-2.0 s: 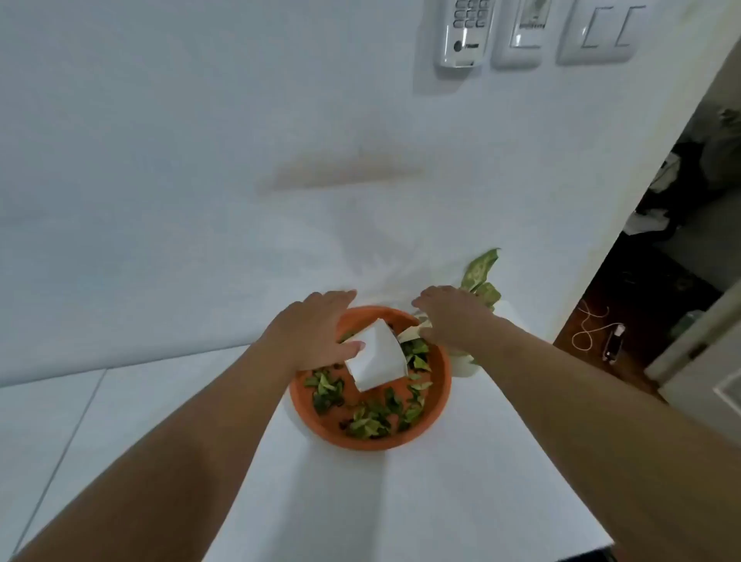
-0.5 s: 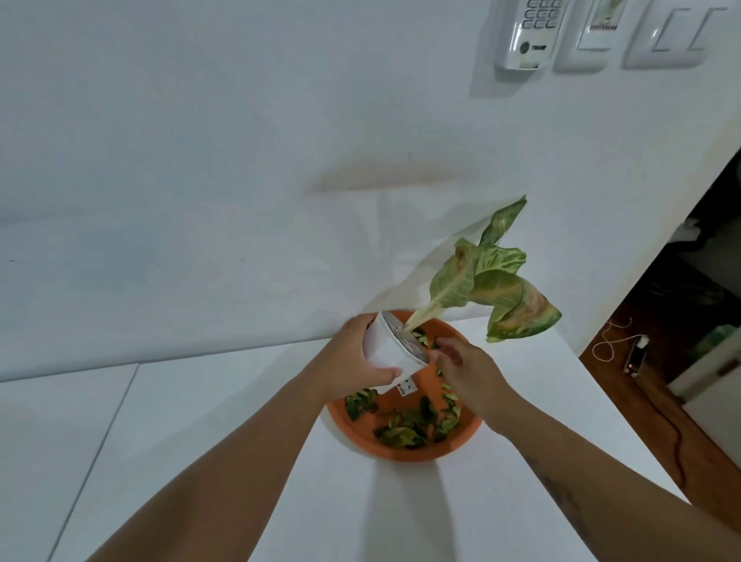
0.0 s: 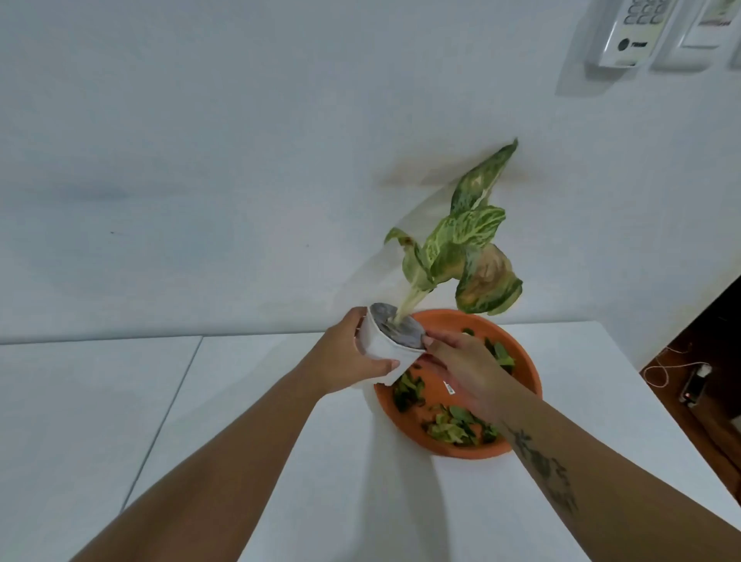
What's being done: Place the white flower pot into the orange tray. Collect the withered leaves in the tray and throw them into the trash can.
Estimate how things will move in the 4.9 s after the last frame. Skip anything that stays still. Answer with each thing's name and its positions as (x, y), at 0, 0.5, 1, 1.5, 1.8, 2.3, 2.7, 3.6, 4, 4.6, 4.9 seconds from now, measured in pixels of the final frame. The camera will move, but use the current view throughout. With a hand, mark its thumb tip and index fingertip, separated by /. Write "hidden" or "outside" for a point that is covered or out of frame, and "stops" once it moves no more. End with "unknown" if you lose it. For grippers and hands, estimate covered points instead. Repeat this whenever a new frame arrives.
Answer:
white flower pot with leafy plant: (390, 342) (433, 346) (451, 368) (449, 359) (444, 353) stops
large bunch of withered leaves: (408, 392) (408, 392) (408, 392) (408, 392) (408, 392) (408, 392) (449, 428) (447, 416) (441, 418) (434, 389) (438, 388)
large bunch of withered leaves: (465, 425) (465, 425) (465, 425) (465, 425) (465, 425) (465, 425) (473, 419) (474, 414) (472, 413) (491, 392) (491, 389)
left hand: (396, 363)/(381, 320) (441, 364)/(422, 324) (463, 378)/(447, 344) (441, 377)/(432, 349) (444, 361)/(440, 347) (424, 350)/(433, 346) (454, 403)/(423, 375) (465, 438)/(448, 392) (445, 421)/(448, 413) (442, 382)/(444, 379) (442, 383)/(443, 379)
right hand: (425, 340)/(412, 334) (466, 338)/(458, 330) (485, 351)/(479, 340) (476, 350)/(477, 343) (477, 343)/(470, 329) (491, 353)/(480, 345) (484, 398)/(480, 380) (479, 437)/(461, 396) (483, 415)/(470, 412) (489, 381)/(484, 378) (488, 388)/(485, 387)

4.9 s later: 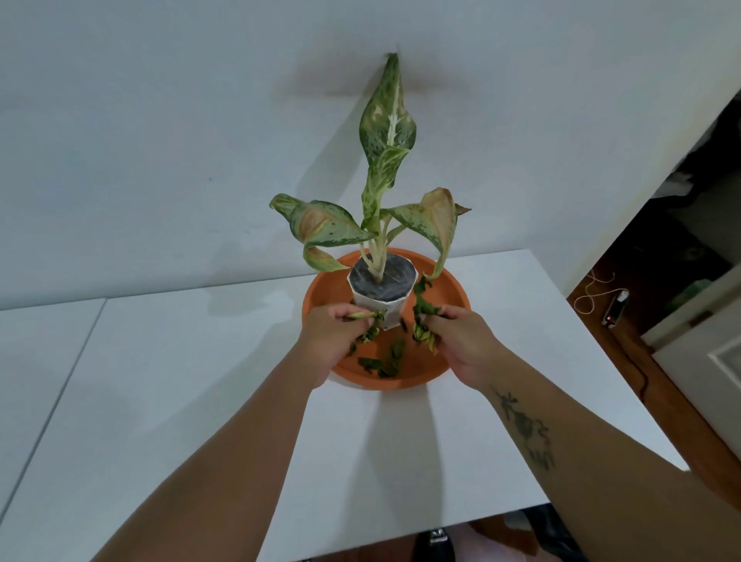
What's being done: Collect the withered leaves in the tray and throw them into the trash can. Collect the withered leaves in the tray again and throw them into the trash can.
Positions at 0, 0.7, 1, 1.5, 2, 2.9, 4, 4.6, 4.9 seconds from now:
large bunch of withered leaves: (368, 324) (427, 330) (517, 345) (722, 392) outside (580, 479) outside hidden hidden
large bunch of withered leaves: (424, 321) (485, 326) (584, 345) outside outside (609, 491) outside hidden hidden
left hand: (372, 319)/(373, 315) (429, 325)/(431, 324) (506, 339)/(511, 339) (686, 384)/(692, 382) (724, 441)/(724, 436) (575, 475)/(578, 473) (734, 387)/(738, 389) (503, 342)/(512, 341) (344, 341)/(337, 335)
right hand: (418, 319)/(414, 318) (480, 326)/(473, 323) (568, 342)/(565, 336) outside outside (601, 487)/(607, 489) outside (561, 332)/(555, 334) (435, 341)/(423, 337)

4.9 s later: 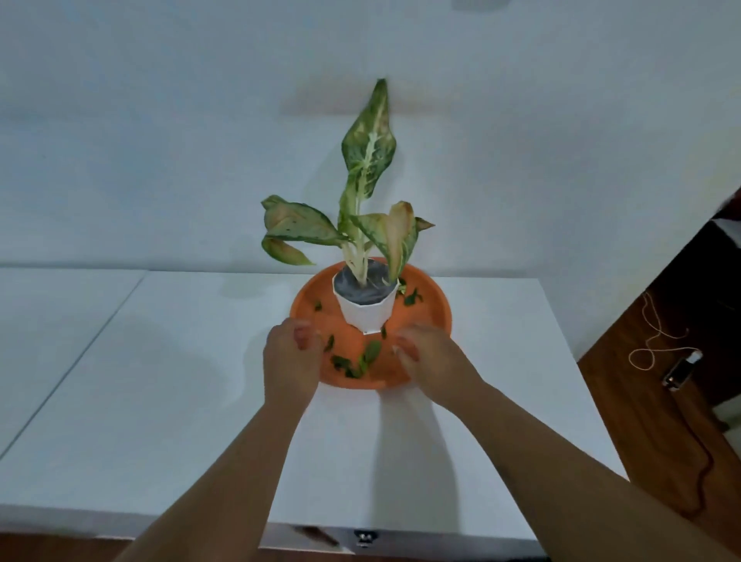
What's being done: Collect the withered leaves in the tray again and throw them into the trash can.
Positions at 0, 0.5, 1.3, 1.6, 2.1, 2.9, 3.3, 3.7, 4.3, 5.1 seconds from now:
small bunch of leaf scraps: (345, 366) (345, 366) (356, 365) (353, 363) (359, 364) (359, 357) (358, 363) (351, 364) (351, 367) (338, 351)
small bunch of leaf scraps: (370, 353) (370, 353) (370, 353) (370, 353) (370, 353) (388, 355) (384, 356) (393, 350) (395, 346) (394, 342)
left hand: (315, 333)/(311, 328) (297, 321)/(292, 303) (351, 344)/(350, 351) (341, 339)/(346, 341) (353, 348)/(357, 344) (371, 371)/(370, 348) (360, 360)/(364, 359) (348, 360)/(353, 357) (349, 361)/(354, 366) (340, 348)/(346, 345)
right hand: (397, 348)/(390, 343) (339, 359)/(333, 352) (383, 350)/(378, 345) (408, 318)/(401, 307) (397, 350)/(390, 345) (386, 369)/(368, 348) (387, 357)/(385, 359) (396, 342)/(389, 343) (402, 336)/(401, 334) (395, 332)/(394, 333)

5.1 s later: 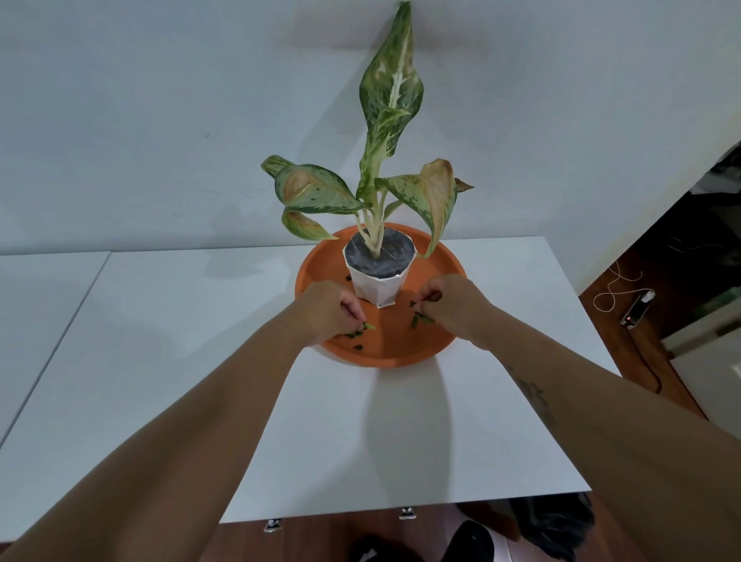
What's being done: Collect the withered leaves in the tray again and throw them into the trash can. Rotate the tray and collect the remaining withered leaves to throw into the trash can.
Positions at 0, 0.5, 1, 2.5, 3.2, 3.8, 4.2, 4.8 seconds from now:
small bunch of leaf scraps: (359, 330) (359, 345) (370, 325) (735, 427) (571, 460) (605, 491) (605, 491) hidden
small bunch of leaf scraps: (419, 315) (421, 321) (422, 304) outside (588, 480) (602, 497) (602, 497) hidden
left hand: (359, 326)/(366, 323) (363, 341)/(365, 346) (373, 325)/(375, 325) (701, 425)/(712, 426) (562, 463)/(560, 462) (576, 458)/(584, 460) (710, 399)/(717, 404) (507, 313)/(507, 330)
right hand: (416, 304)/(414, 305) (418, 313)/(420, 313) (419, 300)/(421, 302) (732, 423)/outside (583, 475)/(586, 474) (621, 471)/(620, 472) outside/(739, 406) (581, 310)/(576, 316)

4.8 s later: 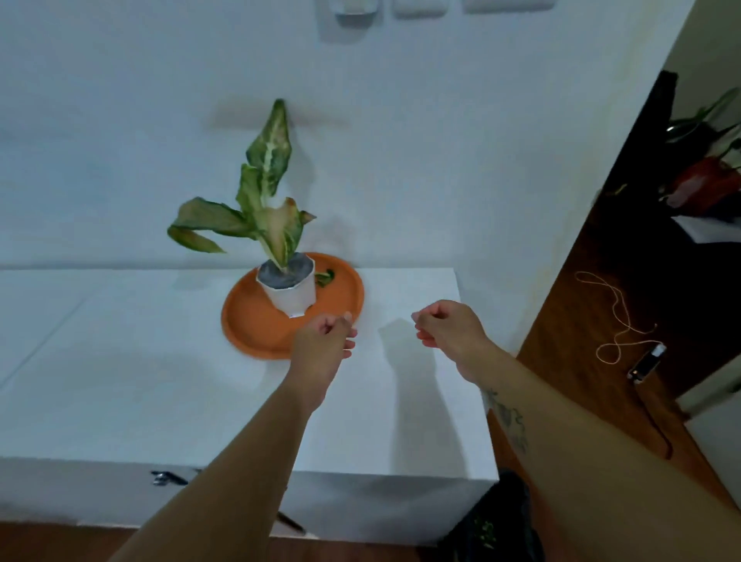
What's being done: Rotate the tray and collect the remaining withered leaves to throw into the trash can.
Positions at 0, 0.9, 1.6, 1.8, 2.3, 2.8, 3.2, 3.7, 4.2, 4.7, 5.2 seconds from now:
small clump of green and yellow leaves: (324, 277) (324, 277) (324, 277) (324, 277) (324, 277) (324, 277) (330, 323) (317, 332) (322, 337) stops
left hand: (345, 313)/(350, 328) (224, 327)/(220, 327) (227, 344)/(223, 347) (217, 323)/(217, 327) (227, 347)/(227, 348) (298, 301)/(279, 267) (308, 295)/(284, 262) (296, 288)/(265, 261) (278, 308)/(254, 279) (288, 328)/(278, 313) (311, 341)/(302, 317)
right hand: (419, 317)/(419, 323) (344, 322)/(354, 316) (353, 318)/(349, 321) (341, 339)/(337, 343) (353, 311)/(349, 316) (359, 300)/(360, 298) (319, 306)/(318, 295) (306, 342)/(316, 334) (328, 308)/(310, 290) (327, 311)/(314, 299) (327, 334)/(315, 320)

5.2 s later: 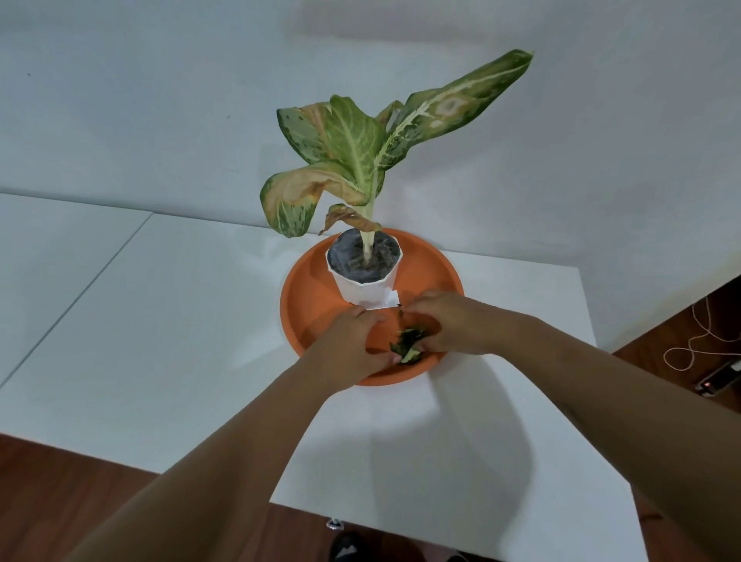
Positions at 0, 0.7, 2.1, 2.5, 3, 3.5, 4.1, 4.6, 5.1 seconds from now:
small clump of green and yellow leaves: (409, 344) (406, 335) (361, 342) (388, 341) (405, 347) (410, 337) (408, 343) (403, 342) (376, 349)
left hand: (400, 355)/(384, 315) (417, 352)/(407, 313) (346, 341)/(356, 337) (366, 353)/(367, 328) (359, 340)/(363, 337) (372, 344)/(379, 343) (374, 339)/(379, 341) (383, 341)/(386, 343) (346, 352)/(349, 347)
right hand: (419, 346)/(401, 322) (419, 345)/(399, 310) (372, 348)/(371, 337) (390, 355)/(384, 315) (414, 339)/(411, 337) (421, 332)/(415, 330) (419, 348)/(408, 336) (413, 353)/(409, 342) (394, 343)/(386, 341)

